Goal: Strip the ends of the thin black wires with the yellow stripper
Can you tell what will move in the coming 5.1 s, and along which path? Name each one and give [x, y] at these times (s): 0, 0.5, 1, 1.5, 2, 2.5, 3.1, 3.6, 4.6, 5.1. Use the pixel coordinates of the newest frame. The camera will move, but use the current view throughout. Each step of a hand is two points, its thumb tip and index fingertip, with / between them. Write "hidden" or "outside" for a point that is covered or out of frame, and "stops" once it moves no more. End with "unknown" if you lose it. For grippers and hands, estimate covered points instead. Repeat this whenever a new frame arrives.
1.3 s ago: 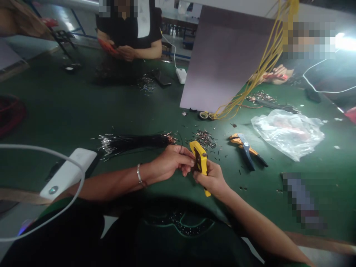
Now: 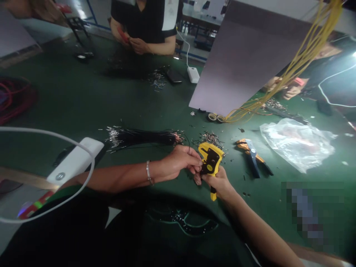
yellow and black wire stripper: [210, 165] [204, 163] [208, 164] [208, 163] [212, 160] [209, 158] [202, 157] [215, 150] [212, 156] [218, 154]
single thin black wire: [189, 145] [184, 144] [187, 145] [187, 142] [191, 137] [196, 133] [199, 131] [195, 135] [179, 109] [183, 118]
left hand: [201, 164]/[199, 161] [198, 162]/[196, 159] [200, 164]/[197, 161] [200, 162]/[198, 159] [202, 153]/[202, 151] [200, 143]/[205, 146] [199, 148]/[195, 152] [196, 147]/[196, 150] [185, 121]/[188, 122] [191, 128]/[193, 129]
right hand: [199, 175]/[197, 172] [195, 183]/[194, 168] [195, 180]/[197, 178] [193, 172]/[197, 175] [197, 168]/[200, 170] [196, 167]/[199, 168] [200, 169]/[200, 170] [206, 162]/[207, 161] [203, 175]/[197, 161] [205, 171]/[202, 157]

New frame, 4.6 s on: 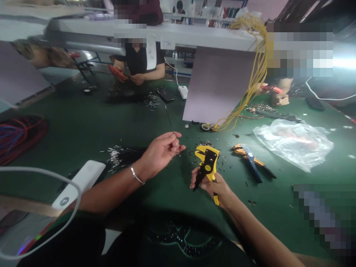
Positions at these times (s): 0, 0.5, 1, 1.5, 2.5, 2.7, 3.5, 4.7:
single thin black wire: [171, 126] [176, 133] [180, 139] [180, 139] [184, 143] [183, 143] [184, 144] [176, 135]
left hand: [178, 136]/[180, 136] [183, 142]/[187, 142] [186, 148]/[191, 147] [187, 149]/[192, 149] [190, 154]/[195, 154] [190, 153]/[196, 154] [190, 154]/[196, 154] [182, 144]/[186, 144]
right hand: [201, 186]/[195, 173] [203, 181]/[200, 168] [203, 180]/[200, 168] [203, 180]/[201, 175] [200, 181]/[199, 176] stops

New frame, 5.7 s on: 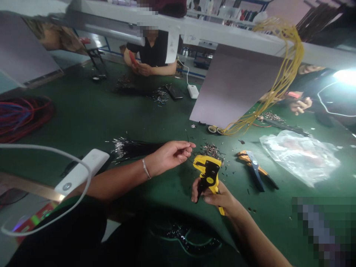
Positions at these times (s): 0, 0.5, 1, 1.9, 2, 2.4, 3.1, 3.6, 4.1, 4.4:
yellow and black wire stripper: [210, 177] [208, 177] [208, 176] [209, 178] [210, 178] [210, 179] [207, 181] [204, 182] [196, 186] [195, 182]
single thin black wire: [188, 139] [187, 139] [185, 140] [187, 142] [187, 142] [187, 142] [185, 137] [185, 137] [194, 137] [196, 136]
right hand: [206, 201]/[195, 187] [206, 203]/[194, 189] [205, 202]/[194, 189] [205, 201]/[196, 190] [204, 200]/[196, 190] [202, 199]/[197, 194] [198, 197]/[198, 194] [194, 196]/[197, 193] [204, 195]/[200, 189] [202, 192]/[199, 189]

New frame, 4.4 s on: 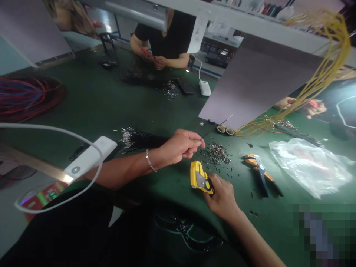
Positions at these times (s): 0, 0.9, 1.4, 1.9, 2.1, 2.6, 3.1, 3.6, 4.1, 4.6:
yellow and black wire stripper: [201, 179] [210, 182] [212, 180] [209, 174] [211, 180] [211, 175] [211, 181] [209, 173] [210, 181] [214, 176]
right hand: [207, 190]/[205, 187] [200, 199]/[200, 195] [202, 199]/[201, 194] [201, 196]/[201, 191] [201, 196]/[201, 191] [202, 195]/[202, 189] stops

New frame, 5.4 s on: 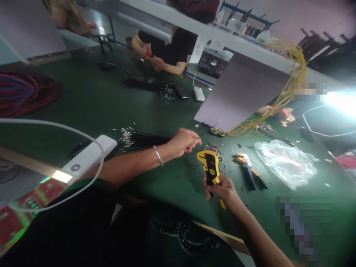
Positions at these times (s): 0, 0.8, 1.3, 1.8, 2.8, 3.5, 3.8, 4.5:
yellow and black wire stripper: [212, 170] [245, 168] [218, 158] [222, 155] [233, 154] [189, 159] [216, 146] [218, 159]
single thin black wire: [204, 134] [186, 117] [197, 123] [207, 135] [200, 148] [192, 137] [188, 129] [189, 132]
left hand: [200, 143]/[201, 146] [188, 127]/[190, 128] [196, 132]/[199, 135] [205, 144]/[207, 148] [208, 164]/[205, 163] [201, 134]/[195, 135] [201, 136]/[194, 137] [200, 138]/[195, 140]
right hand: [205, 189]/[204, 183] [226, 178]/[227, 176] [208, 174]/[205, 166] [209, 165]/[207, 160] [215, 165]/[217, 160] [181, 173]/[180, 165] [203, 158]/[204, 152] [208, 174]/[206, 164]

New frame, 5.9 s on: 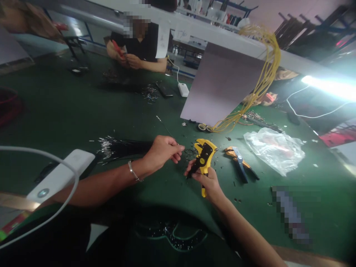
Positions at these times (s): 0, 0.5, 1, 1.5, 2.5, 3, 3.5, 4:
yellow and black wire stripper: [204, 159] [200, 160] [200, 162] [201, 162] [202, 163] [203, 163] [196, 164] [205, 160]
single thin black wire: [174, 139] [176, 140] [176, 141] [177, 143] [175, 141] [185, 140] [188, 140] [181, 134]
left hand: [185, 147]/[180, 151] [189, 151]/[184, 155] [190, 152]/[184, 157] [191, 153]/[184, 158] [192, 154]/[185, 158] [190, 150]/[195, 153] [189, 152]/[191, 156] [184, 146]/[185, 150]
right hand: [192, 175]/[191, 164] [190, 175]/[189, 166] [190, 173]/[191, 169] [189, 173]/[192, 171] [190, 175]/[194, 173] [191, 175]/[194, 172] [187, 177]/[190, 175] [196, 172]/[198, 170]

